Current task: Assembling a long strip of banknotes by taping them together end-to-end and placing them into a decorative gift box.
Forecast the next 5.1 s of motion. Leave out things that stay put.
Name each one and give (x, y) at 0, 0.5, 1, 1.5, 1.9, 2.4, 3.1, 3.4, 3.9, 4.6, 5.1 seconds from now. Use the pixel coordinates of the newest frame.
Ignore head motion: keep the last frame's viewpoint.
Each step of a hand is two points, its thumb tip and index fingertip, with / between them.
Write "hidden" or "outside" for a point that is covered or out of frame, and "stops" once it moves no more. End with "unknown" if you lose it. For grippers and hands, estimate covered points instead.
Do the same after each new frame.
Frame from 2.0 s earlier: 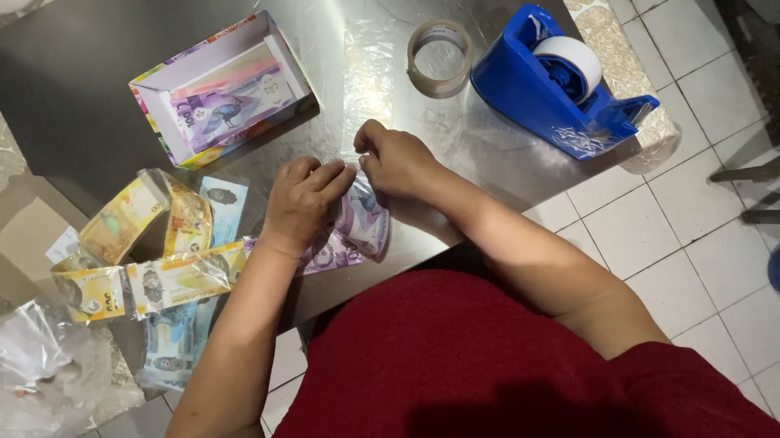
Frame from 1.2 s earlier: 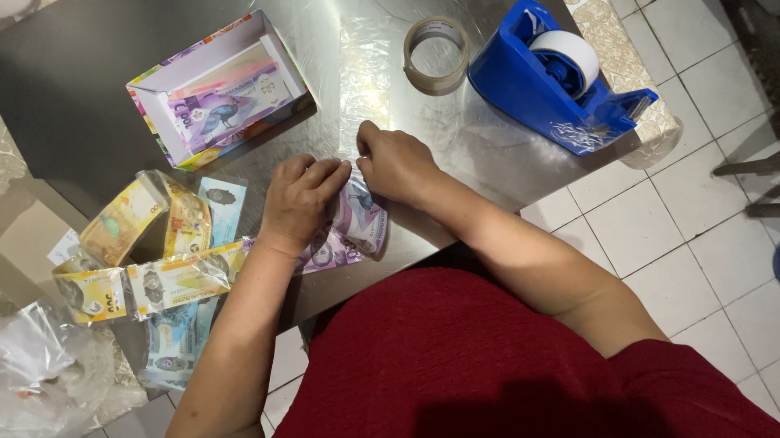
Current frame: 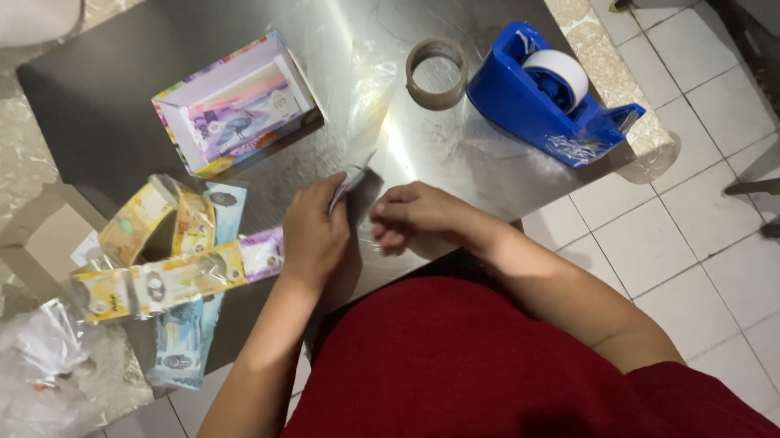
long strip of banknotes in plastic sleeves: (213, 270) (212, 288) (216, 295) (223, 296) (228, 298) (225, 296) (214, 296) stops
left hand: (339, 201)/(346, 176) (335, 212)/(339, 202) (354, 219)/(371, 196) (365, 214)/(368, 186) (376, 215)/(375, 187) (373, 215)/(375, 188) (370, 213)/(374, 186) (370, 212)/(374, 186) (371, 210)/(373, 186) (371, 212)/(358, 172) (371, 211)/(358, 172)
right hand: (374, 212)/(369, 222) (365, 161)/(379, 119) (373, 172)/(357, 140) (558, 75)/(565, 64) (591, 99)/(619, 111) (639, 128)/(653, 143) (567, 174)/(570, 161) (375, 166)/(371, 151) (368, 167)/(368, 158) (367, 171)/(371, 164) (404, 174)/(405, 167)

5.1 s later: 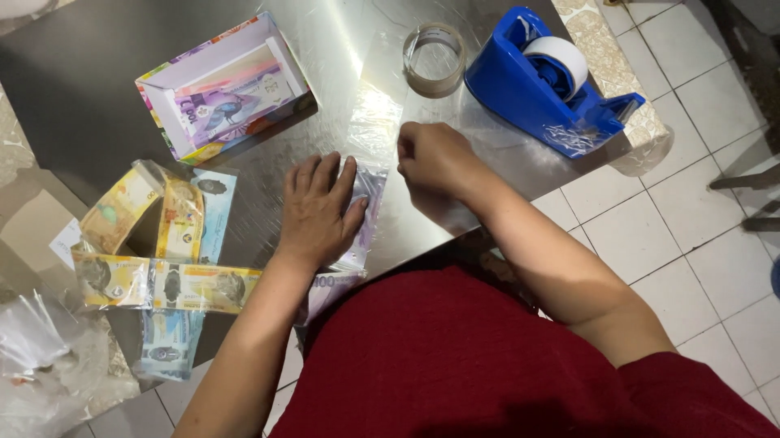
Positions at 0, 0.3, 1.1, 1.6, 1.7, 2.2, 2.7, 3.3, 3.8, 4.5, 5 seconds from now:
long strip of banknotes in plastic sleeves: (205, 286) (206, 289) (179, 225) (148, 249) (171, 257) (91, 309) (133, 294) (158, 281) (152, 293) (162, 286) (168, 276)
purple 100-peso banknote: (234, 107) (234, 107) (234, 107) (234, 107) (234, 107) (234, 107) (234, 107) (227, 108) (215, 115) (294, 148) (328, 179)
left hand: (367, 201)/(355, 161) (367, 207)/(327, 173) (145, 247)/(135, 204) (68, 287)/(51, 260) (115, 322)/(101, 271) (216, 202)/(230, 161) (214, 192)/(228, 189) (299, 206)/(304, 200) (296, 214)/(305, 210) (362, 240)/(366, 231) (366, 234)/(368, 228)
right hand: (401, 164)/(402, 157) (354, 151)/(341, 135) (376, 127)/(376, 129) (393, 129)/(377, 123) (388, 135)/(370, 132) (240, 232)/(246, 234) (251, 115)/(234, 104) (262, 113)/(246, 70) (253, 77)/(249, 83) (335, 134)/(334, 127) (353, 168)/(350, 154)

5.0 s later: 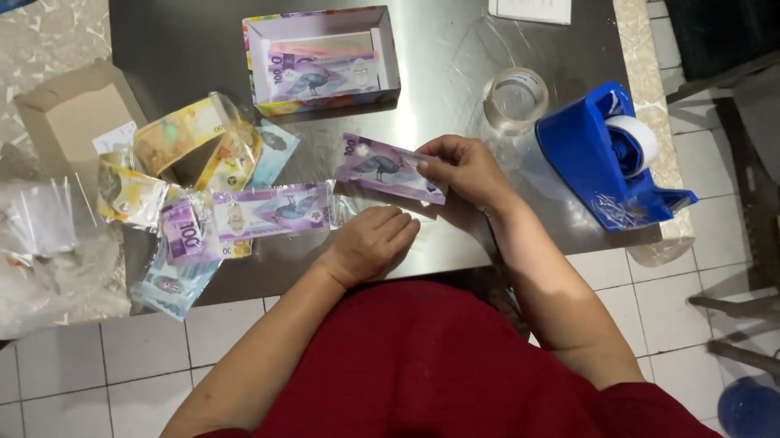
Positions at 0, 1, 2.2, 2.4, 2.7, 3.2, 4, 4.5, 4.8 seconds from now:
purple 100-peso banknote: (390, 169) (391, 166) (533, 115) (547, 117) (524, 140) (490, 142) (469, 165) (485, 152) (475, 160)
left hand: (409, 232)/(411, 228) (408, 231)/(409, 227) (410, 171)/(410, 159) (420, 175)/(416, 164) (427, 179)/(422, 168) (432, 177)/(428, 170) (433, 176)/(433, 167) (439, 190)/(441, 171) (442, 192)/(438, 172)
right hand: (416, 167)/(416, 154) (426, 156)/(419, 151) (492, 150)/(509, 150) (505, 157)/(523, 149) (499, 156)/(508, 150) (468, 163)/(474, 156) (461, 167)/(465, 158) (460, 164)/(463, 158) (456, 165)/(457, 167)

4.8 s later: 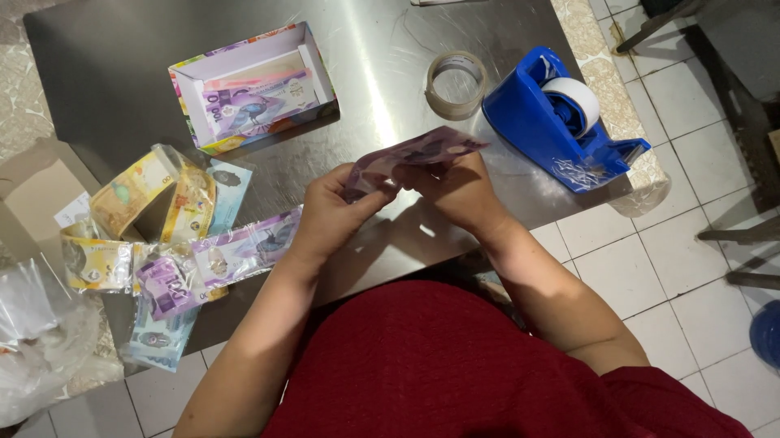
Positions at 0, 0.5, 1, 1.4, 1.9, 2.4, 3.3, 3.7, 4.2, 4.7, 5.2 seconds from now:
long strip of banknotes in plastic sleeves: (177, 259) (177, 260) (180, 261) (182, 261) (184, 261) (189, 230) (135, 288) (288, 167) (322, 177) (171, 260) (159, 281)
purple 100-peso banknote: (412, 157) (418, 170) (423, 185) (424, 188) (420, 190) (445, 177) (384, 151) (583, 171) (591, 180) (415, 155) (396, 160)
left hand: (392, 194)/(383, 175) (388, 204)/(386, 183) (395, 210)/(403, 177) (384, 214)/(389, 162) (381, 207)/(391, 163) (404, 188)/(418, 149) (366, 195)/(359, 140) (506, 202)/(510, 195) (508, 200)/(523, 195) (376, 183)/(381, 171) (364, 181)/(377, 170)
right hand: (396, 166)/(398, 167) (437, 140)/(436, 124) (453, 151)/(437, 152) (460, 150)/(436, 153) (438, 158)/(424, 154) (483, 155)/(477, 140) (373, 207)/(372, 189) (525, 216)/(530, 201) (566, 211)/(583, 196) (464, 131)/(439, 113) (442, 127)/(423, 112)

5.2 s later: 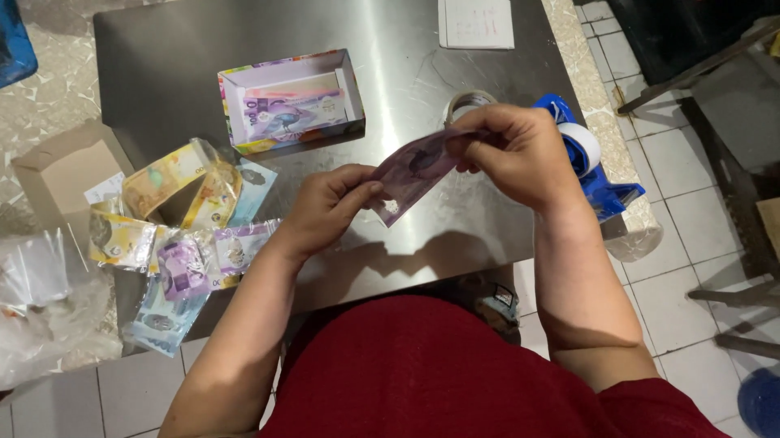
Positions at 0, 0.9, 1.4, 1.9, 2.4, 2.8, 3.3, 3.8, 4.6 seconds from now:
purple 100-peso banknote: (417, 169) (405, 181) (402, 198) (403, 208) (391, 214) (385, 218) (382, 220) (384, 218) (362, 204)
left hand: (385, 185)/(397, 178) (399, 213)/(402, 183) (407, 201)/(410, 167) (422, 204)/(424, 156) (406, 195)/(410, 187) (411, 194)/(415, 183) (383, 205)/(387, 200) (385, 203)/(384, 199) (341, 198)/(333, 211)
right hand: (461, 144)/(447, 129) (433, 169)/(426, 153) (426, 172)/(418, 160) (422, 190)/(415, 177) (426, 197)/(419, 178) (426, 206)/(417, 197) (424, 202)/(427, 189) (422, 208)/(425, 193) (410, 197)/(420, 151)

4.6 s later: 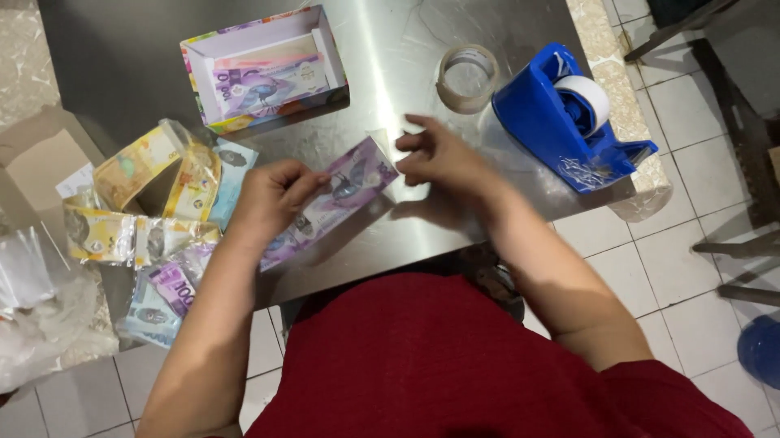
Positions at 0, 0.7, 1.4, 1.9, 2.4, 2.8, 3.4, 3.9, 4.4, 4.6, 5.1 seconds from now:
purple 100-peso banknote: (349, 183) (337, 190) (339, 189) (335, 189) (338, 188) (322, 207) stops
clear plastic sleeve: hidden hidden hidden hidden hidden hidden (331, 186) (446, 142) (655, 76) (613, 92) (442, 118)
left hand: (327, 176)/(320, 191) (320, 176)/(315, 185) (78, 256)/(52, 265) (4, 268)/outside outside (251, 179)/(247, 158) (332, 177)/(326, 155) (390, 211)/(394, 201) (397, 150)/(372, 135) (401, 154)/(377, 140) (405, 170)/(402, 144)
right hand: (401, 170)/(410, 119) (399, 139)/(402, 113) (402, 135)/(404, 123) (404, 132)/(406, 125) (405, 128)/(411, 117) (327, 197)/(327, 114) (329, 183)/(331, 168) (503, 81)/(509, 74) outside (765, 22)/(775, 38) (477, 116)/(473, 105)

